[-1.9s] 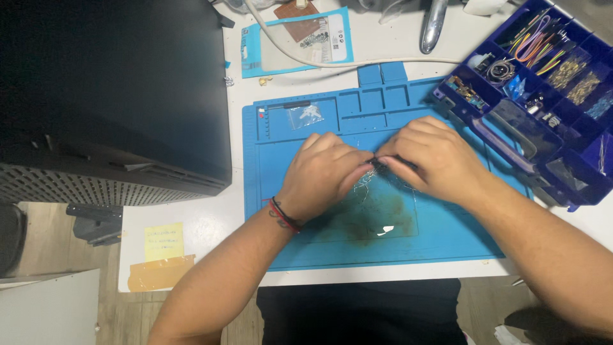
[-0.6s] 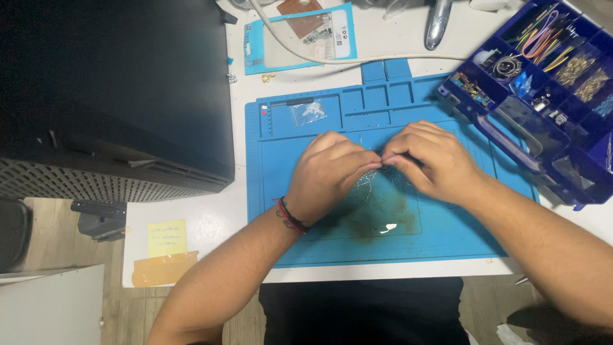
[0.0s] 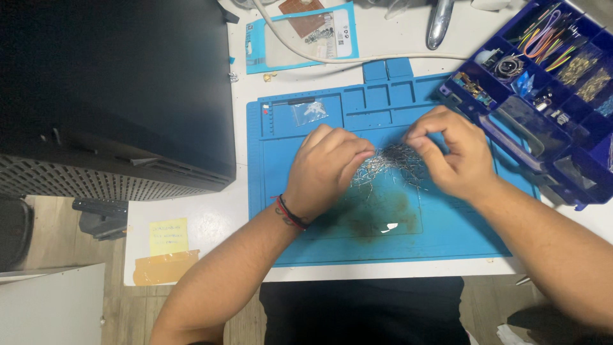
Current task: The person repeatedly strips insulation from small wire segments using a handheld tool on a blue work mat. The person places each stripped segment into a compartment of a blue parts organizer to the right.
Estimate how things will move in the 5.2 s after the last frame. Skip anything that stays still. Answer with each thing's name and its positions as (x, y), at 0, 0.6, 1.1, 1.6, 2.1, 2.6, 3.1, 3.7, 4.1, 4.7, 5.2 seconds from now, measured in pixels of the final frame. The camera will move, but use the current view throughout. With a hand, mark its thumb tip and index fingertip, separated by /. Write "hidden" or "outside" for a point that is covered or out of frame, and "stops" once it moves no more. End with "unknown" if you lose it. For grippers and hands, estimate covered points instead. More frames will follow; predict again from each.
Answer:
thin silver wire segment: hidden hidden (374, 141) (374, 148) (379, 150) stops
left hand: (371, 152)/(372, 148) (362, 146)/(364, 141) (363, 147)/(365, 131) (366, 150)/(368, 144) (375, 156)/(375, 151) stops
right hand: (411, 136)/(410, 138) (388, 154)/(384, 153) (385, 153)/(390, 150) (382, 147)/(385, 146) (384, 146)/(382, 145) (386, 147)/(386, 150) (385, 145)/(387, 147) (387, 146)/(388, 150) (381, 152)/(387, 153) (381, 150)/(388, 155) (383, 147)/(387, 150)

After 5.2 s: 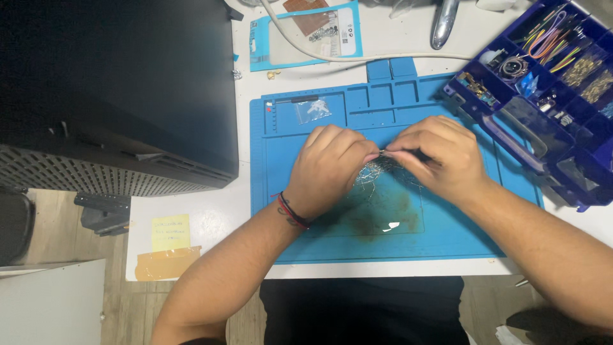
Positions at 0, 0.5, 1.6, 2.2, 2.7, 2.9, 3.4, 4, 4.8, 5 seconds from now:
thin silver wire segment: (382, 151) (383, 156) (445, 107) hidden hidden hidden hidden hidden hidden hidden
left hand: (376, 152)/(375, 149) (378, 155)/(377, 152) (381, 163)/(374, 142) (384, 162)/(376, 154) (349, 145)/(364, 134) (326, 137)/(342, 126) (358, 158)/(363, 144) (371, 159)/(368, 154) (380, 156)/(381, 154) (380, 155)/(383, 153)
right hand: (387, 146)/(390, 149) (385, 150)/(386, 154) (468, 98)/(462, 101) outside (511, 90)/(520, 65) (408, 157)/(412, 128) (381, 164)/(390, 158) (383, 161)/(390, 153) (384, 155)/(387, 152) (388, 152)/(387, 150)

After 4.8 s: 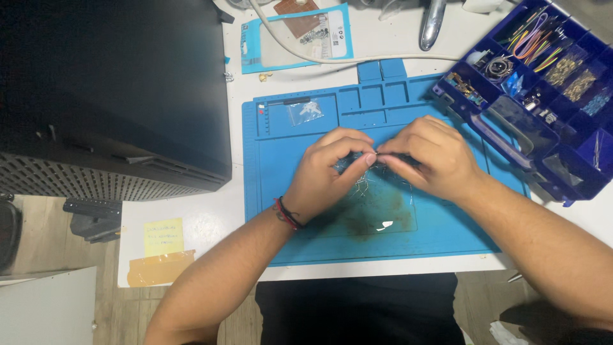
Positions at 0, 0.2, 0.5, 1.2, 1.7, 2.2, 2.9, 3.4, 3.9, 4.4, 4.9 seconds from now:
left hand: (372, 155)/(374, 153) (372, 154)/(375, 152) (374, 159)/(376, 157) (371, 159)/(375, 157) (373, 162)/(376, 161) (376, 162)/(379, 159) (371, 160)/(371, 154) (377, 167)/(375, 158) stops
right hand: (377, 154)/(379, 151) (380, 151)/(380, 149) (376, 160)/(379, 153) (381, 155)/(385, 154) (380, 163)/(384, 162) (380, 162)/(385, 163) (381, 163)/(385, 146) (379, 163)/(383, 163) (384, 158)/(386, 160) stops

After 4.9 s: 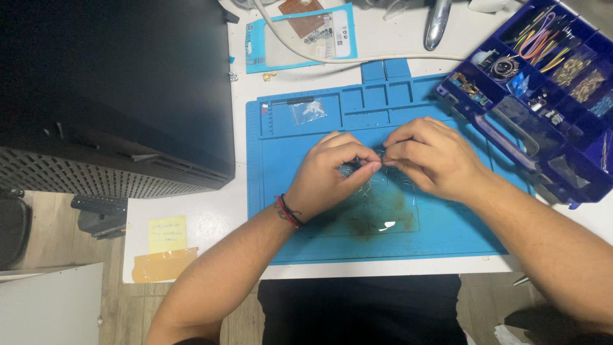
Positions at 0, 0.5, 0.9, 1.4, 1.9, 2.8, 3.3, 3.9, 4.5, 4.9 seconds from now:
left hand: (376, 164)/(377, 161) (356, 140)/(358, 137) (361, 143)/(361, 139) (373, 158)/(373, 153) (375, 158)/(376, 154) (378, 160)/(378, 158) (375, 159)/(377, 157) (375, 159)/(376, 155) (376, 160)/(375, 153) (374, 158)/(370, 146)
right hand: (388, 158)/(387, 157) (391, 146)/(391, 137) (376, 166)/(386, 164) (384, 153)/(385, 150) (384, 150)/(386, 153) (384, 160)/(387, 157) (385, 154)/(387, 151) (385, 157)/(388, 154) (389, 152)/(386, 153) outside

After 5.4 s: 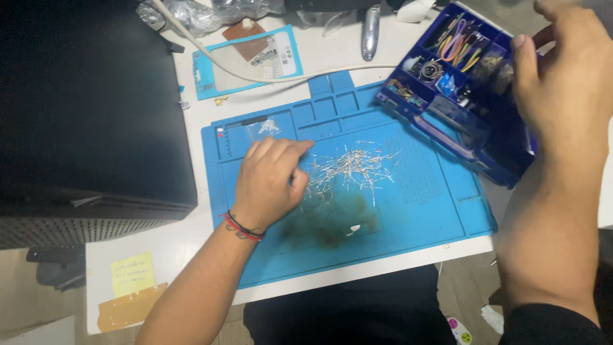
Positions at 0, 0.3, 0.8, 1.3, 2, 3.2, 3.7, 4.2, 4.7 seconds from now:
left hand: (291, 167)/(311, 145) (272, 175)/(285, 164) (296, 197)/(297, 181) (319, 188)/(314, 172) (319, 172)/(314, 166) (324, 172)/(313, 156) (331, 174)/(320, 163) (324, 169)/(327, 165) (324, 171)/(323, 171)
right hand: (524, 39)/(535, 4) (356, 159)/(354, 135) (332, 186)/(334, 176) (328, 177)/(333, 174) (329, 168)/(328, 158) (331, 168)/(324, 150) (331, 164)/(330, 163) (332, 160)/(331, 162) (334, 159)/(332, 160)

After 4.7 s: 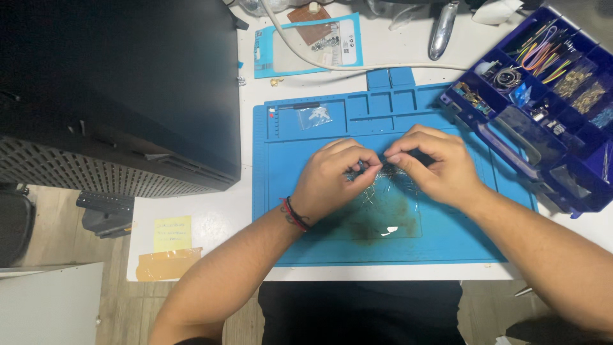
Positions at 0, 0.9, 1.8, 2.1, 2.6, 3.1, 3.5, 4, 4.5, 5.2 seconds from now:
left hand: (377, 165)/(376, 165) (378, 165)/(374, 157) (379, 159)/(383, 151) (376, 156)/(377, 150) (369, 150)/(367, 148) (367, 151)/(371, 153) (380, 159)/(383, 158) (381, 161)/(383, 159) (384, 165)/(386, 161) (379, 185)/(376, 176)
right hand: (388, 154)/(387, 155) (391, 158)/(391, 157) (385, 158)/(385, 155) (383, 163)/(395, 145) (392, 153)/(393, 152) outside outside (392, 158)/(387, 155) (402, 151)/(395, 156) outside

